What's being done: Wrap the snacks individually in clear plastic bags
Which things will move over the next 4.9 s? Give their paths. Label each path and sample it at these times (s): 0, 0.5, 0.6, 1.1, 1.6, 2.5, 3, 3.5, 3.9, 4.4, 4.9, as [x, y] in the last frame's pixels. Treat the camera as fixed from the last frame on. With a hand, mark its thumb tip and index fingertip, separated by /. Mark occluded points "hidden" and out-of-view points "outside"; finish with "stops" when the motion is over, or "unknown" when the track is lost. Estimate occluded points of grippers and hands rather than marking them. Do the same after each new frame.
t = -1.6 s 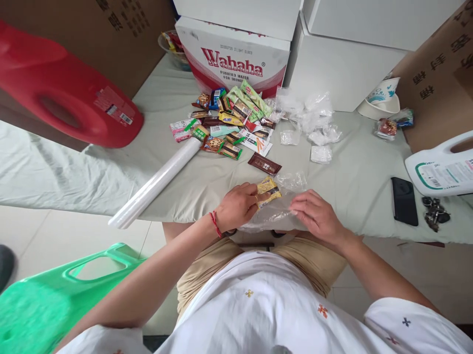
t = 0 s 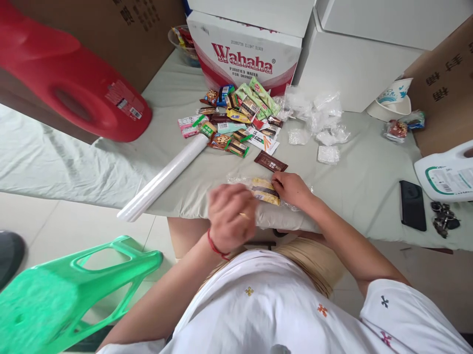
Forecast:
yellow snack packet with black stripe: [265, 191] [264, 193] [263, 193] [260, 191] [259, 191] [256, 181] [262, 194] [263, 194] [262, 195] stops
clear plastic wrap sheet: [262, 193] [263, 195] [263, 195] [261, 193] [261, 193] [251, 183] [269, 197] [271, 196] [269, 197] [268, 202] [264, 200]
left hand: [252, 205]/[261, 202] [241, 181]/[242, 176] [241, 180]/[238, 171] [235, 172]/[233, 180] [241, 179]/[245, 170] [266, 209]/[277, 206] [257, 188]/[260, 176] [257, 188]/[261, 176] [257, 188]/[261, 176] [265, 196]/[242, 165] [263, 193]/[229, 163]
right hand: [276, 183]/[273, 187] [276, 184]/[273, 188] [275, 184]/[272, 188] [274, 186]/[270, 190] [273, 185]/[270, 189] [267, 187]/[266, 189] [288, 183]/[289, 186] [297, 198]/[298, 198] [289, 192]/[290, 180] [293, 200]/[293, 204] [251, 175]/[253, 169]

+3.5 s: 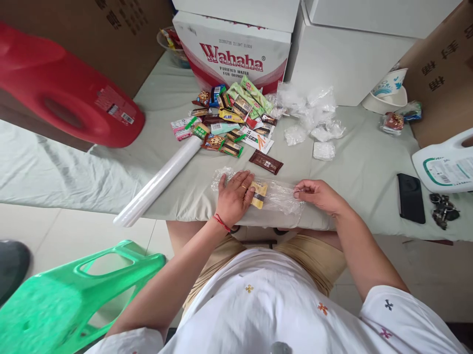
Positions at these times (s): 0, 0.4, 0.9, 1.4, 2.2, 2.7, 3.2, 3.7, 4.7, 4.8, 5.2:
yellow snack packet with black stripe: [258, 194] [257, 195] [253, 195] [250, 194] [250, 195] [252, 196] [254, 196] [247, 197] [260, 206] [262, 205] [273, 217]
clear plastic wrap sheet: [266, 195] [265, 196] [261, 200] [254, 198] [262, 214] [260, 210] [257, 204] [248, 198] [262, 208] [264, 207] [273, 219]
left hand: [252, 188]/[255, 176] [252, 188]/[256, 176] [260, 195]/[235, 165] [258, 193]/[222, 164] [252, 197]/[249, 198] [259, 197]/[259, 190] [258, 197]/[255, 183] unknown
right hand: [292, 196]/[293, 195] [284, 190]/[285, 178] [288, 198]/[288, 202] [244, 175]/[247, 169] [260, 203]/[250, 203] [293, 205]/[283, 192] [270, 216]/[265, 215] [254, 184]/[255, 186] [269, 191]/[268, 196] [268, 191]/[266, 193] [285, 204]/[274, 200]

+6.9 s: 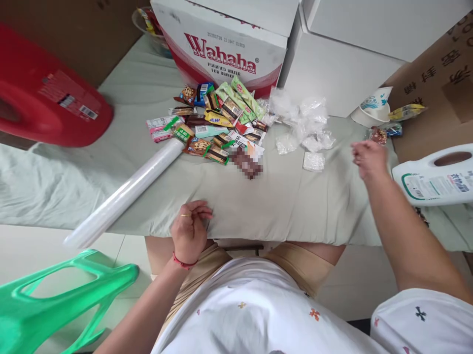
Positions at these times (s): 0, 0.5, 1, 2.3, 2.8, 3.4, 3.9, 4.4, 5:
clear plastic wrap sheet: [287, 143] [288, 149] [255, 204] [267, 205] [270, 205] [265, 219] [273, 217] [250, 204] [249, 209]
left hand: [196, 211]/[204, 206] [215, 223]/[218, 225] [254, 208]/[250, 219] [274, 205]/[267, 214] [215, 202]/[209, 206] [219, 221]/[221, 223] [255, 204]/[245, 213] [208, 176]/[215, 189] [222, 201]/[226, 212]
right hand: [351, 147]/[353, 146] [295, 148]/[301, 151] [278, 201]/[284, 201] [276, 226]/[279, 226] [315, 216]/[317, 218] [250, 216]/[232, 217] [255, 231]/[246, 237] [298, 217]/[290, 214] [261, 201]/[264, 192]

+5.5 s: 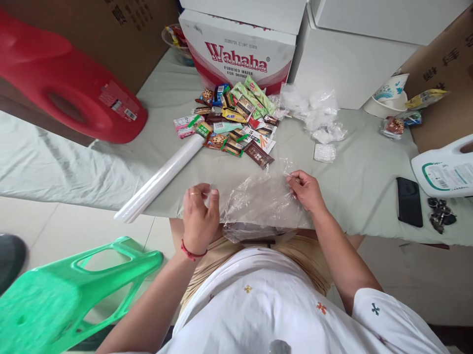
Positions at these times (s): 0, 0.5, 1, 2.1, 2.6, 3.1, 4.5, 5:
clear plastic wrap sheet: [259, 202] [283, 200] [276, 198] [271, 195] [276, 195] [269, 202] [276, 203] [274, 198]
left hand: [216, 191]/[213, 191] [270, 164]/[272, 158] [254, 167]/[247, 174] [233, 172]/[229, 174] [239, 168]/[238, 171] [228, 161]/[223, 159] [239, 182]/[247, 180] [244, 185]/[233, 169]
right hand: [286, 177]/[288, 180] [307, 190]/[306, 190] [310, 179]/[310, 184] [304, 168]/[305, 176] [310, 168]/[311, 160] [236, 218]/[232, 199] [239, 204]/[229, 180] [249, 197]/[245, 175]

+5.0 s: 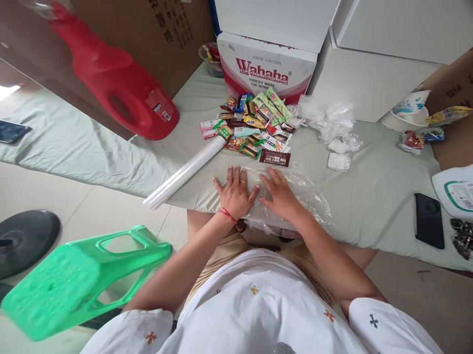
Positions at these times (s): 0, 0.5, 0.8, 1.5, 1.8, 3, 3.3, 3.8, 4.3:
green-edged cracker packets with dark stripes: [252, 147] [252, 147] [251, 146] [263, 142] [274, 196] stops
green cracker packet: [223, 129] [223, 129] [223, 129] [223, 129] [223, 129] [221, 128] [217, 123] [277, 193] [276, 193]
left hand: [257, 185]/[247, 170] [254, 206]/[245, 173] [257, 211]/[245, 173] [257, 213]/[246, 173] [256, 211]/[245, 173] [256, 212]/[246, 174] [256, 211]/[246, 174] [256, 210]/[245, 173] [251, 207]/[243, 172]
right hand: [261, 198]/[258, 176] [289, 148]/[289, 143] [250, 141]/[259, 137] [257, 156]/[261, 145] [273, 206]/[270, 190] [225, 138]/[228, 127] [217, 134]/[217, 120] [276, 200]/[268, 186] [292, 244]/[285, 218]

